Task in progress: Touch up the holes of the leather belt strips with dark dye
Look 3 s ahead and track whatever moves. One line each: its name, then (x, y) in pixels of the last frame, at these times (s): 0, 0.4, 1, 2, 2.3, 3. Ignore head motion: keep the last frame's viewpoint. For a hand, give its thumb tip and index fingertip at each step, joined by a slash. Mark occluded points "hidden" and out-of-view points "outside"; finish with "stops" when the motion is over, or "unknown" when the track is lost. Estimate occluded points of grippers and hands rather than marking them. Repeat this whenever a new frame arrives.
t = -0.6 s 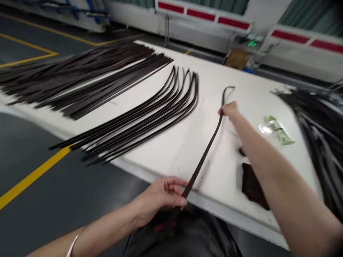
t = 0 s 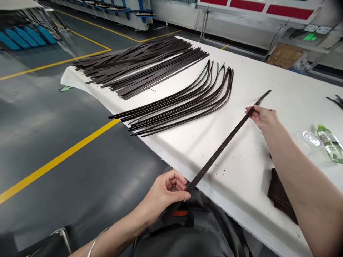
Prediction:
dark leather belt strip: (223, 145) (226, 144) (236, 136) (218, 151) (219, 147) (225, 146)
left hand: (192, 198)/(184, 187) (190, 202)/(179, 196) (177, 207)/(167, 203) (177, 218)/(165, 212) (187, 205)/(172, 205) (202, 193)/(190, 199)
right hand: (254, 104)/(251, 106) (258, 103)/(258, 103) (276, 87)/(275, 91) (253, 102)/(253, 103) (263, 112)/(259, 117) (226, 199)/(216, 189)

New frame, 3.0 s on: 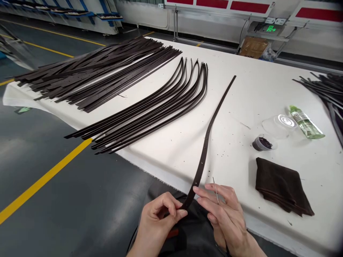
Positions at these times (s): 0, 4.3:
dark leather belt strip: (205, 146) (180, 124)
right hand: (211, 213)/(198, 203) (214, 83)/(216, 83)

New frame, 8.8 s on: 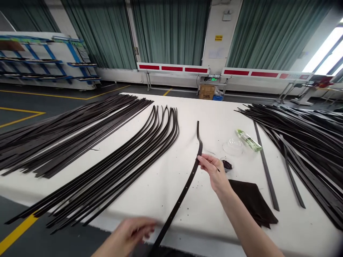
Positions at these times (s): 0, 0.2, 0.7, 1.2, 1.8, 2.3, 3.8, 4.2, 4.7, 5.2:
dark leather belt strip: (192, 175) (196, 174) (193, 170) (186, 180) (184, 185) (198, 161) (205, 151) stops
thin metal dye applicator: (215, 167) (219, 171) hidden hidden hidden hidden (236, 156) (234, 157) (240, 152) (235, 155)
right hand: (200, 157)/(199, 157) (203, 159)/(202, 159) (192, 140)/(193, 141) (201, 137)/(201, 138) (205, 136)/(209, 136) unknown

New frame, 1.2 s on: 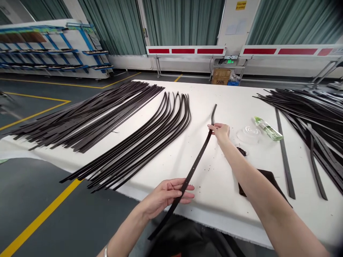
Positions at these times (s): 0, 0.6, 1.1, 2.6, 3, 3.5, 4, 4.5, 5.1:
dark leather belt strip: (197, 161) (195, 165) (210, 144) (217, 137) stops
thin metal dye applicator: hidden hidden hidden (250, 142) (249, 143) (256, 138) (250, 140) (248, 142) (244, 142)
left hand: (185, 193)/(191, 182) (160, 221)/(166, 206) (208, 145)/(213, 148) (213, 149)/(217, 148) (214, 148)/(217, 148) (217, 149)/(220, 149) stops
right hand: (213, 122)/(213, 123) (218, 121)/(222, 121) unknown

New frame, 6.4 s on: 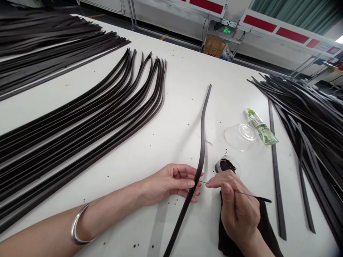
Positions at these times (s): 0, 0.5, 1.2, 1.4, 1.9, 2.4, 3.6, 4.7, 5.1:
thin metal dye applicator: (235, 191) (233, 193) (231, 194) (231, 195) (232, 196) (243, 180) (251, 167) (244, 173) (238, 192)
right hand: (224, 188)/(212, 190) (222, 188)/(210, 191) (219, 188)/(208, 192) (219, 189)/(209, 192) (220, 189)/(209, 191) (230, 168)/(226, 165) (242, 164)/(234, 172) (247, 168)/(228, 176) (227, 187)/(215, 191)

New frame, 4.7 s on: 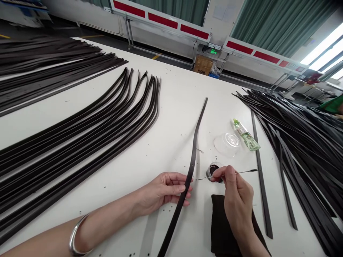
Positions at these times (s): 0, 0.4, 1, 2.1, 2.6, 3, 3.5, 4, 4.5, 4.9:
thin metal dye applicator: (227, 175) (222, 191) (220, 191) (216, 194) (218, 194) (218, 194) (223, 161) (229, 150) (248, 173) (234, 170)
left hand: (189, 188)/(192, 182) (188, 189)/(192, 183) (188, 189)/(193, 184) (189, 189)/(194, 185) (189, 189)/(193, 185) (189, 189)/(193, 185) (188, 191)/(192, 185) (186, 187)/(189, 182) (185, 182)/(190, 178) (186, 186)/(191, 181)
right hand: (229, 170)/(215, 179) (214, 187)/(203, 191) (209, 187)/(200, 190) (207, 188)/(197, 194) (207, 189)/(198, 193) (209, 190)/(198, 196) (215, 150)/(207, 155) (218, 139)/(216, 134) (240, 168)/(230, 177) (225, 167)/(223, 176)

